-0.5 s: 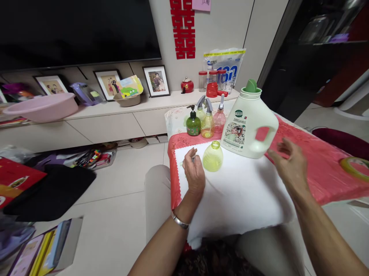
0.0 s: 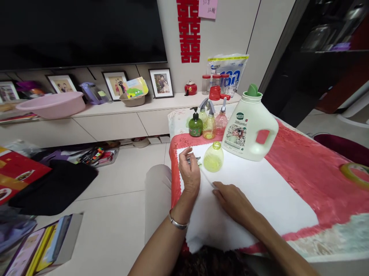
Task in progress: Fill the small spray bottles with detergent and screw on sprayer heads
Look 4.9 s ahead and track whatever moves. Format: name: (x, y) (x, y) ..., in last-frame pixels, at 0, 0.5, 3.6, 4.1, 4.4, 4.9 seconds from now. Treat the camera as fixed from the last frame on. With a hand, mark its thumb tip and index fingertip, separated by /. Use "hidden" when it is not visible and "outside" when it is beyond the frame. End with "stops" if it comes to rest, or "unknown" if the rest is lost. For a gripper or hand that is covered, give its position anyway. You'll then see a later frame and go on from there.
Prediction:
small yellow-green spray bottle: (213, 158) (213, 158) (232, 162) (232, 162) (232, 161) (227, 158)
grey and pale green trigger sprayer head: (193, 160) (187, 158) (275, 145) (249, 147) (248, 146) (237, 143)
left hand: (192, 155)/(191, 149) (190, 164)/(187, 163) (237, 162)/(240, 152) (240, 161)/(241, 151) (240, 160)/(240, 151) (232, 153)/(230, 144)
right hand: (216, 191)/(213, 189) (215, 179)/(211, 185) (275, 151)/(276, 144) (251, 149)/(250, 148) (248, 149)/(248, 147) (236, 146)/(233, 143)

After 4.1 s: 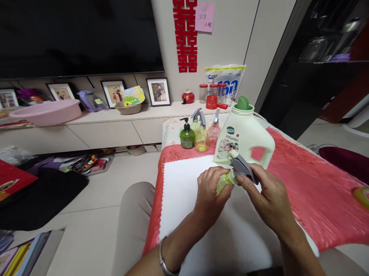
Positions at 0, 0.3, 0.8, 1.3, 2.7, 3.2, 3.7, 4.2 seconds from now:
small yellow-green spray bottle: (223, 183) (222, 182) (215, 178) (208, 179) (209, 180) (207, 183) stops
grey and pale green trigger sprayer head: (241, 167) (240, 166) (225, 161) (208, 156) (214, 163) (210, 162) stops
left hand: (230, 184)/(231, 173) (231, 184)/(230, 173) (220, 176)/(218, 163) (208, 168)/(210, 164) (212, 175)/(214, 159) (214, 173)/(211, 158) (211, 172)/(213, 165) (212, 173)/(215, 163)
right hand: (240, 174)/(240, 172) (238, 173)/(237, 170) (223, 168)/(220, 164) (211, 167)/(208, 163) (217, 174)/(212, 168) (216, 176)/(212, 167) (219, 172)/(211, 168) (215, 174)/(212, 172)

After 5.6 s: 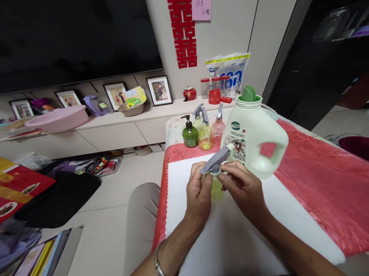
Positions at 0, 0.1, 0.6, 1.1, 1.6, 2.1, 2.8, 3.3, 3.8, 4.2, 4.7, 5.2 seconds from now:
grey and pale green trigger sprayer head: (216, 160) (216, 160) (217, 161) (218, 161) (218, 163) (220, 165) (222, 165) (221, 167) (221, 172) (219, 171) (218, 172) (213, 169)
left hand: (212, 172)/(217, 166) (213, 172)/(216, 164) (215, 172)/(212, 163) (211, 171)/(212, 168) (217, 174)/(211, 166) (216, 174)/(211, 172) (206, 171)/(210, 168) (212, 172)/(212, 170) (206, 172)/(211, 169) (213, 182)/(218, 166) (222, 186)/(221, 167) (221, 184)/(219, 173)
right hand: (220, 175)/(217, 170) (219, 175)/(217, 171) (220, 176)/(217, 170) (217, 177)/(215, 172) (216, 179)/(213, 171) (219, 175)/(215, 170) (217, 177)/(220, 175) (221, 176)/(215, 169) (219, 178)/(216, 169) (217, 177)/(216, 170) (215, 180)/(227, 181) (217, 178)/(225, 183)

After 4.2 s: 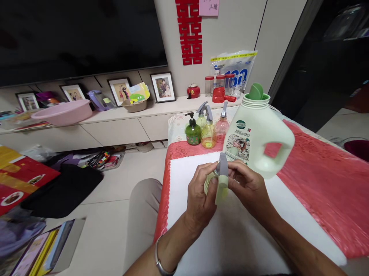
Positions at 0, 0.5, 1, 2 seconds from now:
grey and pale green trigger sprayer head: (223, 169) (222, 170) (216, 167) (218, 163)
left hand: (217, 179)/(222, 163) (225, 184)/(225, 165) (224, 182)/(222, 171) (225, 181)/(219, 167)
right hand: (220, 175)/(219, 168) (219, 178)/(230, 179) (221, 176)/(228, 181) (220, 175)/(217, 167)

